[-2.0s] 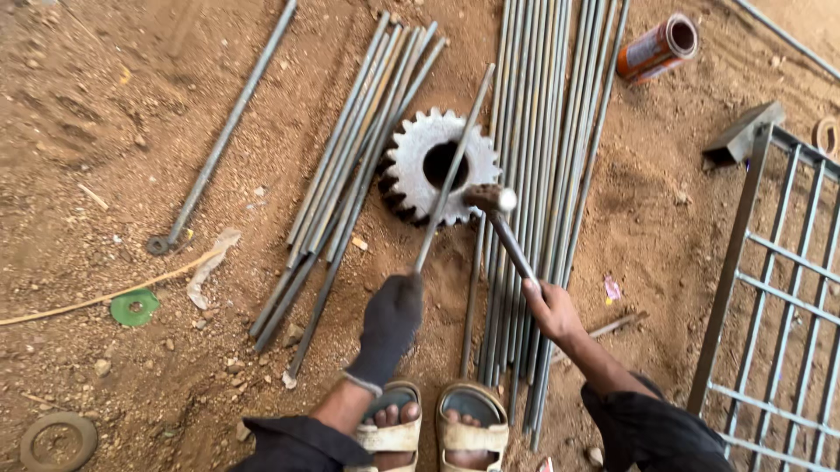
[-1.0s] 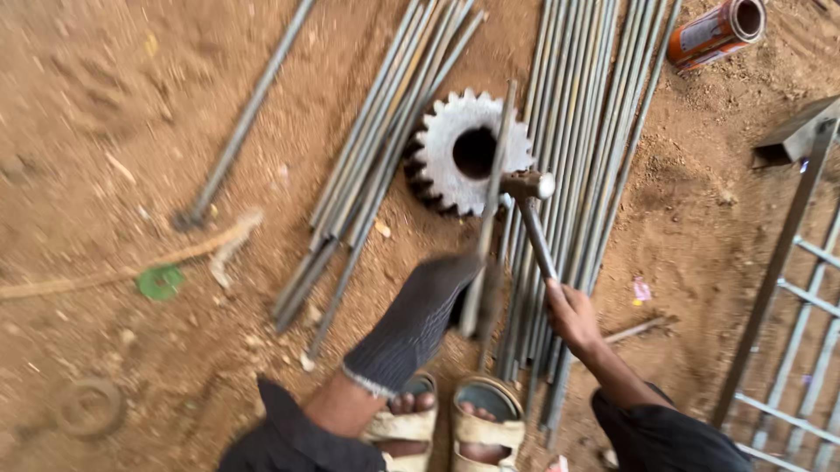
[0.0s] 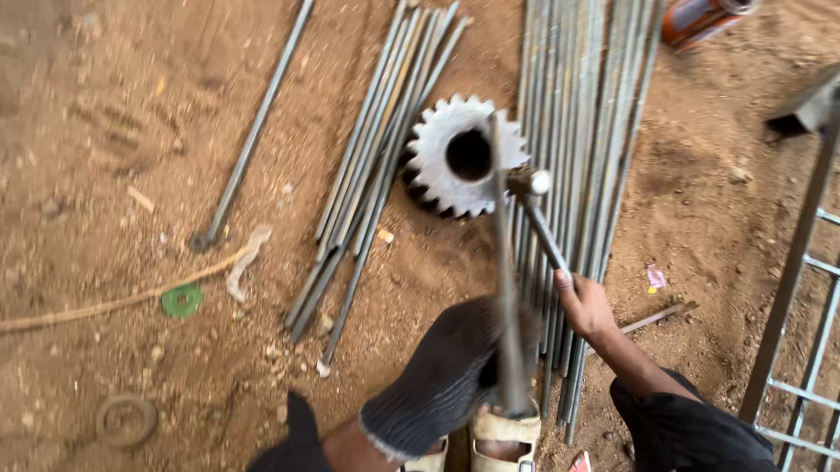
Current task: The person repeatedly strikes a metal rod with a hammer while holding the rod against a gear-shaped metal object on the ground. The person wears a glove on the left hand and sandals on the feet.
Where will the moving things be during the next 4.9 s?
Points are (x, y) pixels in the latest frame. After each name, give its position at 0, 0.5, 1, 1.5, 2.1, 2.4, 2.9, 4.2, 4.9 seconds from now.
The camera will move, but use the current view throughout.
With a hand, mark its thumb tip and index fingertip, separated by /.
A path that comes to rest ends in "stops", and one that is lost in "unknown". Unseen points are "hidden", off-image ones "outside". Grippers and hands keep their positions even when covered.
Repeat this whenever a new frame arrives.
hammer with metal handle: (539, 220) (535, 222) (549, 205) (533, 204) (530, 214) (524, 222) (531, 194) (526, 226) (777, 124)
short grey metal rod: (504, 249) (498, 230) (474, 186) (462, 170) (477, 217) (461, 215) (474, 142) (458, 213) (450, 223)
left hand: (494, 311)/(527, 336) (495, 280)/(537, 305) (433, 290)/(446, 306) (428, 292)/(436, 307) (480, 264)/(521, 295) (461, 266)/(489, 293) (453, 247)/(440, 257) (456, 299)/(468, 316) (407, 332)/(397, 342)
right hand: (560, 273)/(566, 301) (553, 275)/(551, 294) (578, 265)/(573, 292) (562, 266)/(563, 288) (554, 283)/(545, 295) (551, 278)/(548, 308) (554, 245)/(549, 271) (557, 285)/(556, 317) (679, 233)/(642, 263)

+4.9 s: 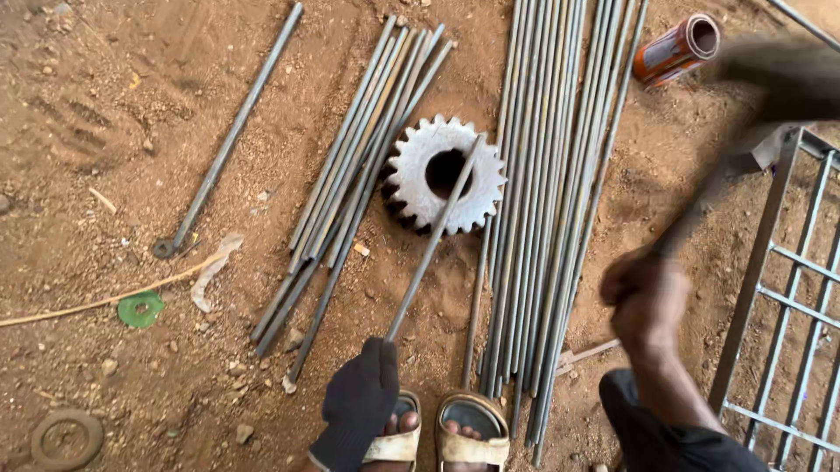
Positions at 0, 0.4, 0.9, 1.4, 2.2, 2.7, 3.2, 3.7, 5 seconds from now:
hammer with metal handle: (728, 151) (552, 163) (524, 177) (522, 180) (597, 183) (512, 207) (504, 241) (511, 238) (508, 233)
short grey metal rod: (433, 243) (431, 245) (433, 245) (434, 251) (485, 158) (457, 167) (462, 218) (467, 212) (475, 215)
left hand: (392, 351)/(382, 362) (390, 349)/(382, 361) (387, 343)/(383, 357) (391, 347)/(386, 357) (431, 214)/(434, 194) (420, 275)/(421, 283) (445, 290)/(471, 320) (459, 262)/(502, 289) (468, 263)/(506, 296)
right hand: (648, 250)/(616, 279) (564, 235)/(557, 262) (542, 249)/(541, 272) (546, 248)/(548, 272) (602, 277)/(581, 303) (537, 277)/(535, 291) (531, 303)/(535, 315) (537, 309)/(529, 323) (536, 308)/(537, 315)

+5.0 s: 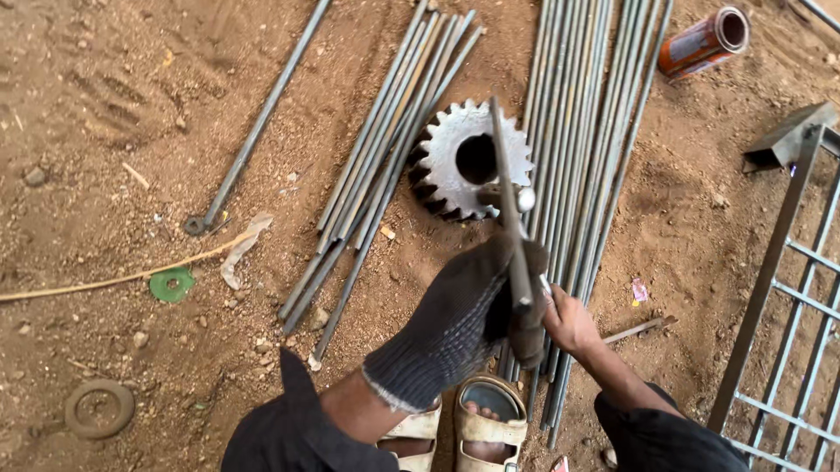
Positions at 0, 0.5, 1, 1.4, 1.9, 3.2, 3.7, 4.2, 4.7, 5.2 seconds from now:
hammer with metal handle: (521, 220) (526, 228) (594, 186) (703, 161) (524, 211) (532, 208) (539, 194) (538, 220) (530, 221) (529, 214)
short grey metal rod: (507, 197) (493, 166) (493, 205) (479, 227) (375, 183) (241, 91) stops
short rusty metal rod: hidden hidden hidden hidden hidden (448, 121) (493, 165) (486, 152) (502, 210) (464, 195)
left hand: (497, 246)/(533, 280) (491, 258)/(520, 285) (433, 326)/(428, 331) (420, 348)/(411, 352) (345, 296)/(342, 303) (435, 243)/(439, 262) (459, 277)/(460, 293) (455, 246)/(462, 258) (492, 231)/(526, 269) (465, 244)/(476, 265)
right hand: (548, 296)/(548, 303) (550, 296)/(546, 313) (568, 246)/(562, 270) (625, 239)/(588, 251) (545, 271)/(552, 289) (549, 276)/(552, 306) (565, 266)/(557, 288) (553, 276)/(544, 290) (546, 288)/(543, 309) (558, 281)/(550, 308)

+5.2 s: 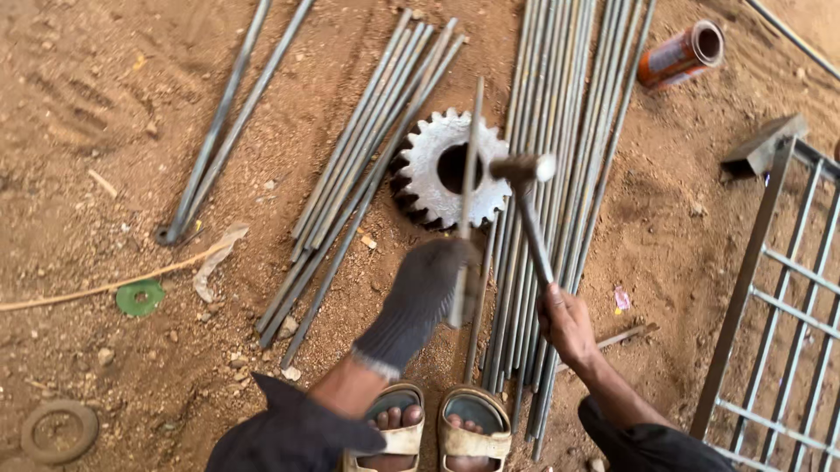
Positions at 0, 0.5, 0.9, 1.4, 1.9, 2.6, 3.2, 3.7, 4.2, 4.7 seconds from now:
hammer with metal handle: (529, 216) (562, 208) (527, 233) (533, 228) (583, 192) (569, 179) (663, 215) (533, 210) (526, 231) (531, 214)
short rusty metal rod: (467, 197) (484, 143) (498, 223) (501, 210) (492, 145) (458, 216) (510, 163) (485, 146) (502, 215) (481, 222)
left hand: (466, 247)/(476, 269) (450, 239)/(432, 245) (487, 249)/(519, 278) (486, 241)/(513, 272) (457, 244)/(440, 247) (420, 313)/(407, 321) (420, 218)/(426, 186) (431, 236)/(433, 250) (495, 236)/(523, 266) (476, 251)/(496, 285)
right hand: (554, 286)/(544, 313) (559, 272)/(553, 294) (546, 288)/(545, 311) (555, 291)/(551, 319) (579, 258)/(559, 279) (586, 253)/(572, 282) (650, 300)/(600, 315) (544, 266)/(540, 283) (542, 287)/(542, 308) (554, 283)/(548, 309)

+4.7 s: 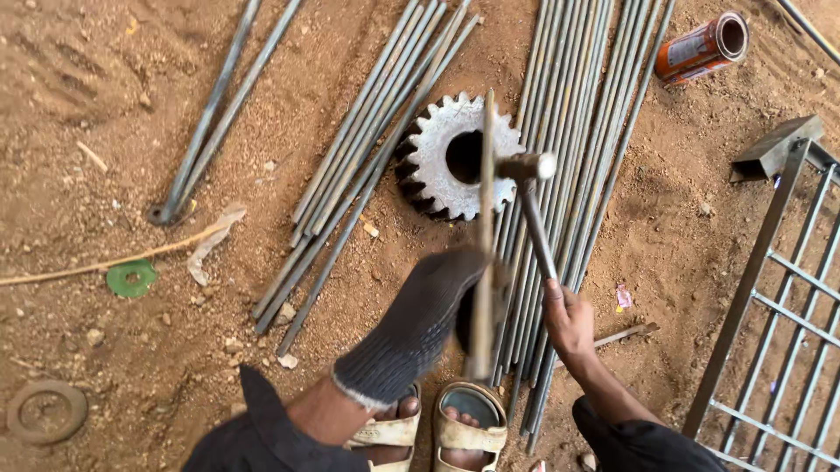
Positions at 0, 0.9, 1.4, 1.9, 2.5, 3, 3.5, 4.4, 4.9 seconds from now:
hammer with metal handle: (533, 214) (611, 166) (520, 218) (526, 210) (735, 189) (700, 160) (586, 146) (563, 184) (558, 197)
short rusty metal rod: (486, 223) (459, 225) (492, 225) (502, 202) (455, 225) (450, 230) (457, 221) (560, 209) (500, 205)
left hand: (480, 252)/(498, 287) (417, 328)/(401, 331) (482, 250)/(505, 285) (491, 206)/(518, 240) (414, 329)/(406, 333) (404, 319)/(400, 335) (412, 311)/(411, 323) (549, 374)/(515, 324) (483, 249)/(490, 270)
right hand: (553, 283)/(547, 309) (577, 238)/(563, 271) (535, 279)/(534, 302) (535, 285)/(530, 301) (642, 272)/(599, 265) (616, 231)/(581, 236) (590, 212)/(569, 230) (581, 238)/(580, 260) (594, 250)/(596, 264)

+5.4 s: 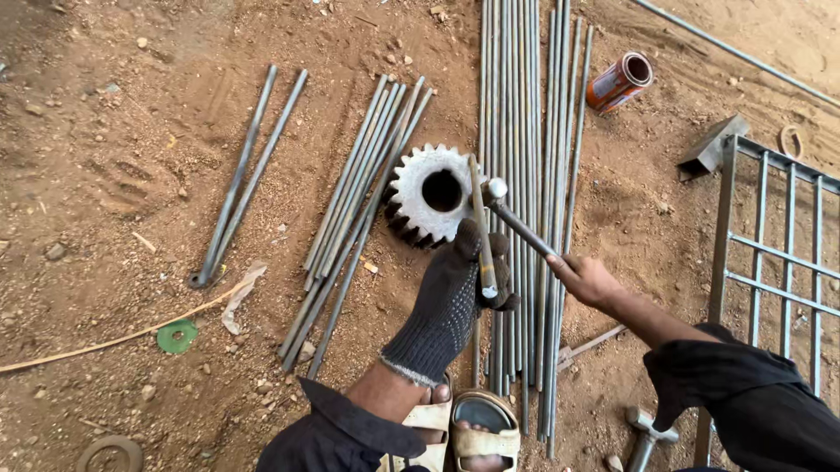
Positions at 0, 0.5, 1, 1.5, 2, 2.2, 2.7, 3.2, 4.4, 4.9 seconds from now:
hammer with metal handle: (517, 223) (525, 207) (530, 187) (515, 216) (510, 232) (507, 234) (520, 211) (524, 172) (547, 82) (503, 139)
short rusty metal rod: (480, 223) (477, 184) (462, 205) (454, 223) (473, 242) (469, 224) (456, 215) (447, 226) (448, 247) (442, 236)
left hand: (473, 218)/(505, 249) (447, 255)/(447, 266) (438, 283)/(432, 286) (433, 317)/(430, 314) (461, 265)/(492, 287) (459, 231)/(495, 256) (456, 287)/(462, 307) (433, 322)/(423, 323) (429, 339)/(421, 342) (420, 337)/(424, 341)
right hand: (554, 261)/(562, 282) (559, 250)/(558, 278) (566, 225)/(571, 260) (543, 251)/(554, 274) (543, 266)/(560, 291) (537, 267)/(555, 294) (554, 252)/(554, 281) (545, 217)/(549, 244) (590, 148)/(578, 187) (561, 180)/(561, 218)

